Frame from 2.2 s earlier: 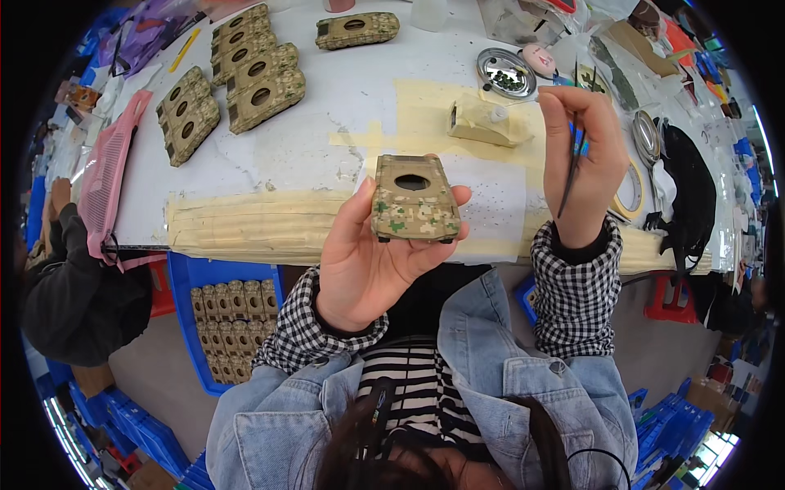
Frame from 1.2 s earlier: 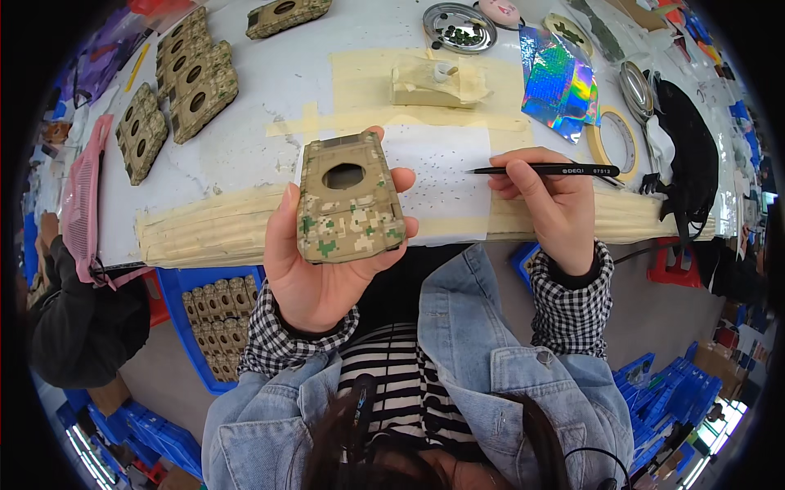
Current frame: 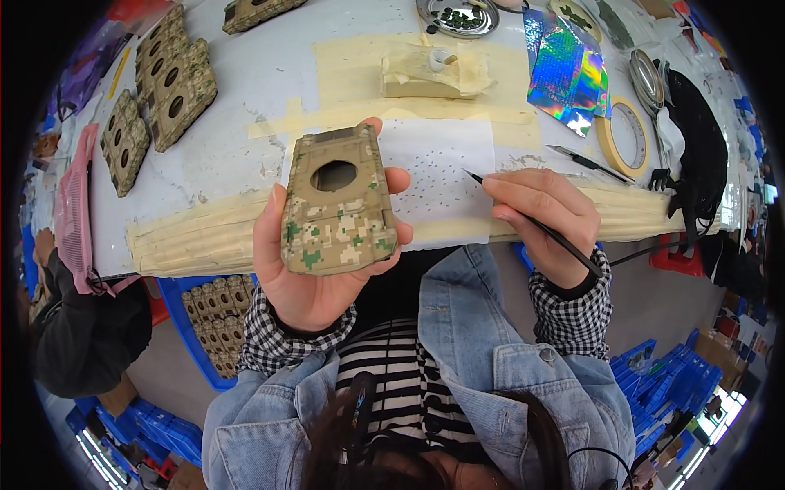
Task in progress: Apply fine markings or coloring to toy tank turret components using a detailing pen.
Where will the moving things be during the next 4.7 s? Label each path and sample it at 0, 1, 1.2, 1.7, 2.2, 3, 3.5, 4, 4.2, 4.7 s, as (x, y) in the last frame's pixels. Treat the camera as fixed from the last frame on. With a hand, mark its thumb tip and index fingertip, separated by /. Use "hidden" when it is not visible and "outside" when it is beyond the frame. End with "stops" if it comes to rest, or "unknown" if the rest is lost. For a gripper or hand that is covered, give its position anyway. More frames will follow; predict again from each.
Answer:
camouflage toy tank hull: (339, 200) (336, 201) (337, 201) (338, 201) (338, 201) (378, 223) (359, 239) (347, 238) (342, 240) (348, 265)
black tweezers: (544, 211) (557, 199) (544, 209) (539, 209) (545, 190) (555, 157) (532, 143) (538, 202) (509, 271) (507, 269)
left hand: (262, 178)/(366, 134) (261, 179)/(364, 135) (263, 180)/(365, 136) (263, 180)/(367, 136) (264, 180)/(367, 136) (289, 188)/(390, 145) (258, 206)/(378, 149) (249, 208)/(361, 144) (254, 214)/(360, 139) (235, 264)/(384, 151)

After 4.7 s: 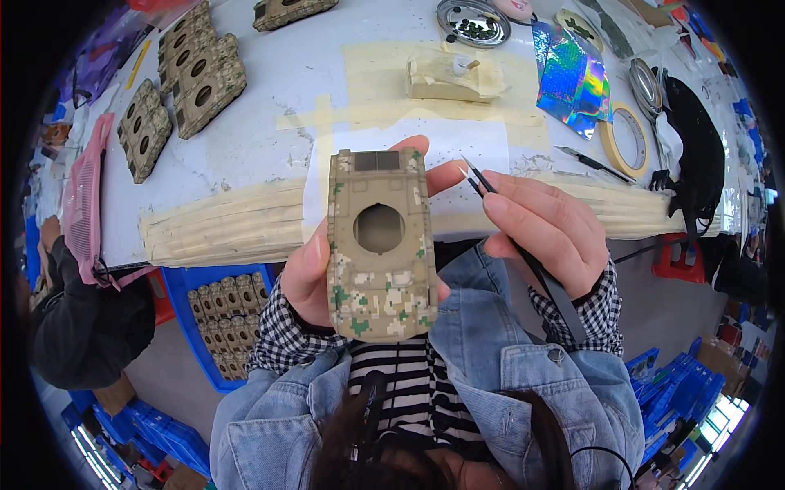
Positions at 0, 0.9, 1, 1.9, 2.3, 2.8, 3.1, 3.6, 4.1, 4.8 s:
camouflage toy tank hull: (381, 243) (407, 262) (407, 260) (417, 273) (416, 276) (415, 276) (414, 275) (394, 190) stops
black tweezers: (525, 251) (517, 253) (516, 253) (566, 152) (557, 149) (554, 145) (553, 145) (593, 197) (551, 213) (548, 215)
left hand: (273, 233)/(413, 143) (334, 276)/(435, 163) (330, 282)/(438, 166) (380, 302)/(428, 179) (381, 302)/(429, 181) (378, 302)/(426, 183) (380, 298)/(426, 178) (317, 167)/(406, 135) (320, 175)/(404, 143) (327, 173)/(404, 143)
right hand: (482, 237)/(488, 198) (476, 233)/(478, 198) (477, 232)/(479, 196) (576, 136)/(525, 149) (562, 131)/(511, 152) (557, 129)/(505, 153) (556, 128)/(503, 152) (606, 192)/(531, 174) (488, 218)/(463, 198) (474, 222)/(452, 197)

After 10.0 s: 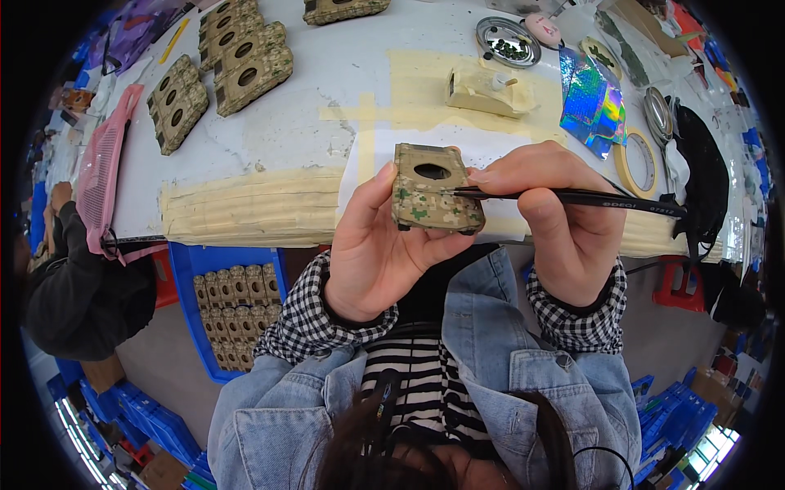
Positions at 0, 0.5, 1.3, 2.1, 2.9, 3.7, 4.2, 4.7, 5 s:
camouflage toy tank hull: (436, 188) (437, 188) (435, 188) (436, 188) (425, 184) (417, 168) (429, 175) stops
black tweezers: hidden hidden (569, 195) hidden (606, 151) (614, 152) (575, 173) (571, 175) (601, 147)
small yellowish applicator stick: (509, 82) (509, 82) (509, 82) (509, 82) (509, 82) (547, 100) (502, 157) (499, 157) (530, 118)

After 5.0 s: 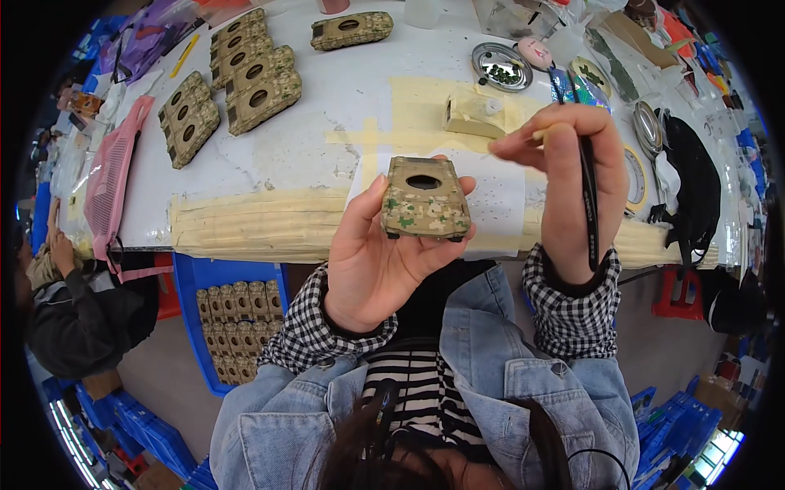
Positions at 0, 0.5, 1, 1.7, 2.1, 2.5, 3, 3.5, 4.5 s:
camouflage toy tank hull: (424, 197) (403, 199) (402, 207) (408, 209) (411, 208) (412, 209) (416, 207) (420, 205) (439, 202)
black tweezers: (585, 165) (557, 139) (572, 220) (567, 198) (564, 196) (564, 196) (564, 197) (583, 188) (585, 195)
small yellowish applicator stick: (521, 141) (505, 107) stops
left hand: (365, 176)/(440, 159) (348, 180)/(424, 157) (349, 181)/(428, 159) (358, 180)/(432, 158) stops
right hand: (549, 126)/(538, 118) (525, 109)/(536, 83) (543, 219)/(539, 203) (542, 192)/(526, 195) (539, 191)/(524, 194) (539, 192)/(523, 197) (540, 191)/(523, 196) (567, 179)/(545, 180) (559, 200)/(515, 192)

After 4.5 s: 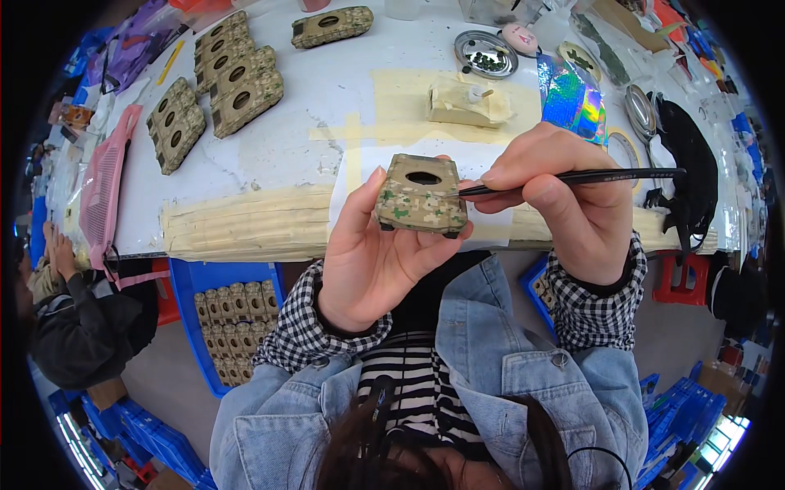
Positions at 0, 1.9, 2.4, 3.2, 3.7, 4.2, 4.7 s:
camouflage toy tank hull: (421, 194) (422, 194) (422, 195) hidden hidden (417, 189) (404, 184)
black tweezers: (568, 178) (564, 177) (564, 176) (565, 179) (564, 179) (615, 143) (528, 121)
right hand: (539, 184)/(495, 178) (538, 181)/(499, 181) (543, 179)/(499, 179) (541, 186)/(496, 176) (538, 185)/(497, 177) (605, 133)/(566, 119) (493, 99)/(503, 85)

